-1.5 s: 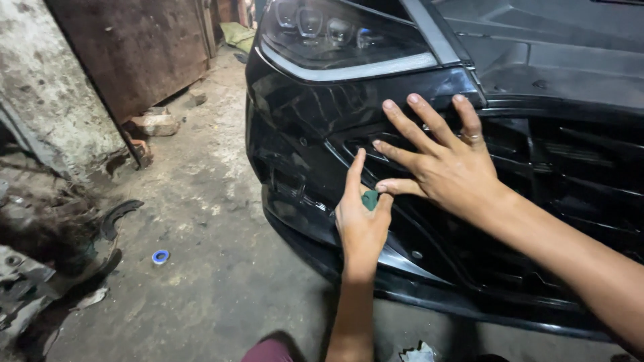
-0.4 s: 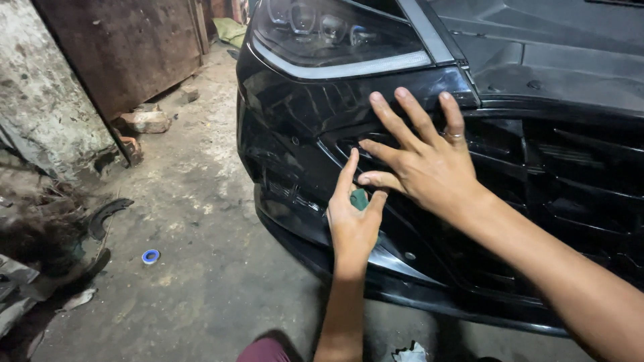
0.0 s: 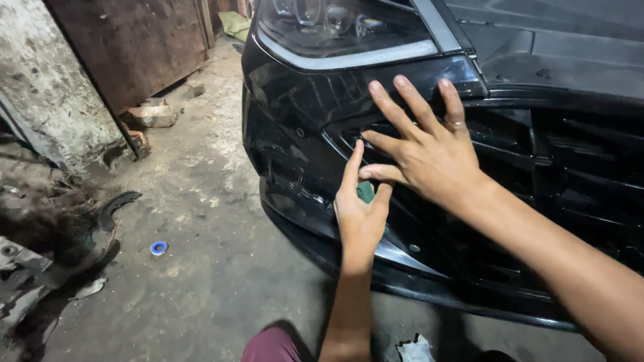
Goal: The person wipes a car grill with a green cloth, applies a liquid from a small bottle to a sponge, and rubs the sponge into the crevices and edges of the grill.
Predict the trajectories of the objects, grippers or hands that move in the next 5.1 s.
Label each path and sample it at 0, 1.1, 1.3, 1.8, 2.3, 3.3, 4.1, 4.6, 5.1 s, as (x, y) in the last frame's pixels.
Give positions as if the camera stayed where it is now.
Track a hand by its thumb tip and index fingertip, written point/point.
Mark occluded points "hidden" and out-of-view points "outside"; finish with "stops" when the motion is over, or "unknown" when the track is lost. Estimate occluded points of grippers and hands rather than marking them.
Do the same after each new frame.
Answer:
small blue-grey sponge pad: hidden hidden (385, 139) hidden hidden (390, 139) (405, 134) (412, 139) (419, 145)
right hand: (362, 173)/(368, 126) (369, 169)/(372, 125) (382, 164)/(379, 127) (389, 157)/(385, 128) (371, 151)/(367, 127) (394, 159)/(384, 130) (394, 149)/(402, 139) (379, 149)/(371, 124) (416, 165)/(421, 156)

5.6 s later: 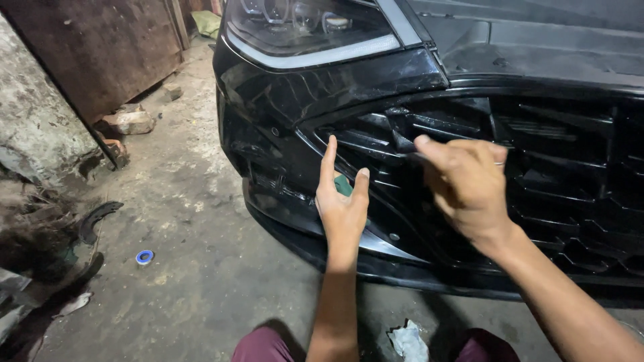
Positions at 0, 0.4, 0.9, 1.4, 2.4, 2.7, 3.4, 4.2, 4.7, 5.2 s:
green cloth: (343, 186) (342, 185) (341, 185) (341, 186) (332, 183) (319, 194) (299, 236) (324, 193) (298, 232) (322, 194)
small blue-grey sponge pad: (416, 157) (400, 113) (413, 116) (408, 118) (400, 123) (401, 119) (399, 124) (414, 117) (396, 128) (409, 122)
left hand: (361, 172)/(331, 137) (363, 170)/(330, 137) (362, 170)/(330, 137) (360, 171)/(328, 136) (346, 136)/(357, 166) (337, 152)/(342, 161) (353, 169)/(332, 130) (350, 174)/(330, 138) (336, 151)/(329, 146) (340, 176)/(327, 135)
right hand: (430, 159)/(418, 144) (410, 123)/(405, 111) (402, 131)/(400, 114) (394, 127)/(399, 113) (368, 138)/(390, 112) (368, 136)/(391, 111) (368, 144)/(393, 109) (381, 142)/(403, 109) (364, 146)/(388, 112) (377, 141)/(401, 110)

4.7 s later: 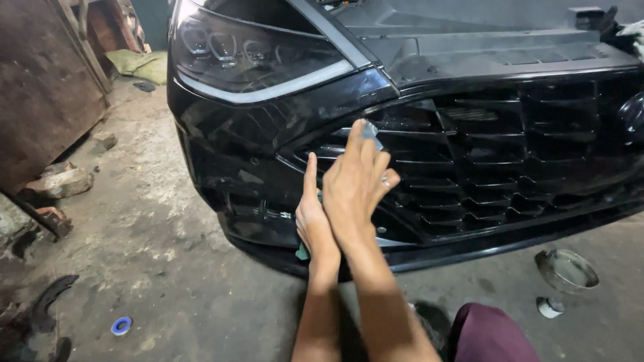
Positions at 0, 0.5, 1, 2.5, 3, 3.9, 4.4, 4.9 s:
green cloth: (305, 246) (319, 206) (301, 248) (327, 203) (328, 199) (342, 236) (393, 259) (505, 282)
small blue-grey sponge pad: (370, 134) (380, 125) (367, 132) (398, 126) (409, 137) (427, 268) (431, 300) (538, 280)
left hand: (325, 165)/(312, 161) (331, 186)/(310, 152) (333, 187)/(309, 151) (345, 186)/(314, 156) (345, 184)/(312, 157) (354, 211)/(332, 193) (404, 238)/(404, 234) (525, 265)/(523, 280)
right hand: (346, 155)/(360, 121) (355, 148)/(370, 118) (333, 157)/(354, 123) (356, 154)/(367, 120) (356, 155)/(364, 122) (390, 311)/(384, 312) (430, 296)/(424, 296) (526, 287)/(519, 279)

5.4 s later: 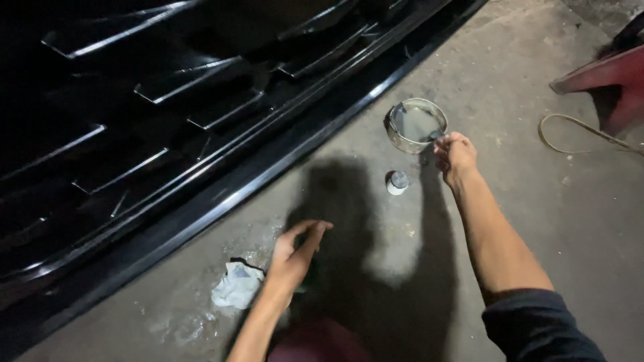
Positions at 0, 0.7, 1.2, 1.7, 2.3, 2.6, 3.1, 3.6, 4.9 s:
green cloth: (308, 274) (306, 263) (157, 314) outside outside hidden outside outside outside
small blue-grey sponge pad: (435, 137) (501, 147) hidden hidden hidden hidden hidden hidden hidden
small white bottle: (397, 182) (360, 207) (206, 292) hidden hidden hidden hidden hidden hidden
left hand: (320, 226)/(331, 229) (312, 220)/(322, 219) (106, 257)/(129, 278) outside unknown
right hand: (442, 142)/(443, 135) (357, 215)/(359, 188) (233, 286)/(214, 263) (127, 298)/(119, 256) outside unknown

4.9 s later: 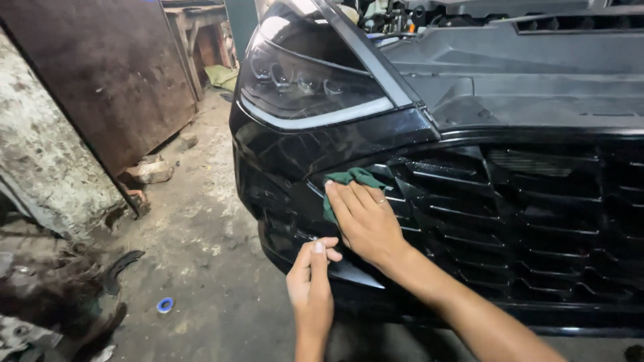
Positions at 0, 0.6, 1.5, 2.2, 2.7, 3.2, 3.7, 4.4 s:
green cloth: (349, 187) (404, 203) (403, 183) (369, 189) (438, 174) (401, 173) (377, 144) (403, 138)
left hand: (314, 248)/(338, 259) (325, 259)/(348, 273) (364, 260)/(384, 273) (349, 272)/(369, 278) (363, 276)/(382, 290) (360, 286)/(379, 299) (359, 287)/(376, 299) (367, 293)/(385, 292)
right hand: (349, 214)/(332, 189) (385, 230)/(382, 198) (391, 217)/(381, 181) (370, 209)/(341, 190) (424, 201)/(424, 157) (380, 193)/(369, 165) (357, 165)/(358, 127) (372, 155)/(382, 115)

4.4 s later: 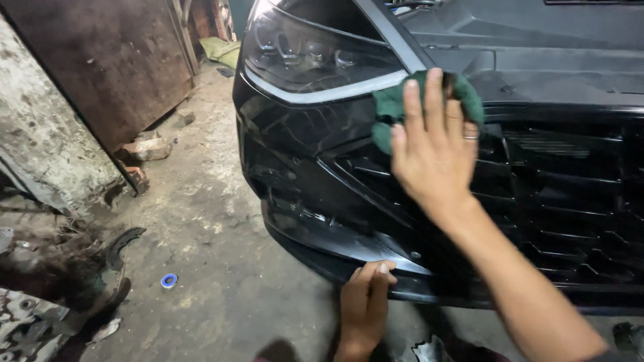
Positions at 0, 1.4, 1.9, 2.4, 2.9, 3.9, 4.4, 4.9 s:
green cloth: (425, 109) (313, 134) (364, 232) (384, 255) (382, 280) (359, 284) (374, 283) (373, 294)
left hand: (378, 266)/(394, 266) (353, 257)/(371, 265) (337, 236)/(344, 222) (351, 250)/(344, 224) (357, 263)/(363, 248) (359, 269)/(360, 264) (328, 267)/(329, 265) (367, 284)/(365, 270)
right hand: (390, 126)/(403, 83) (301, 155)/(293, 129) (375, 219)/(360, 218) (444, 243)/(399, 244) (412, 285)/(413, 272) (401, 258)/(391, 249) (393, 274)/(390, 269) (390, 290)/(375, 260)

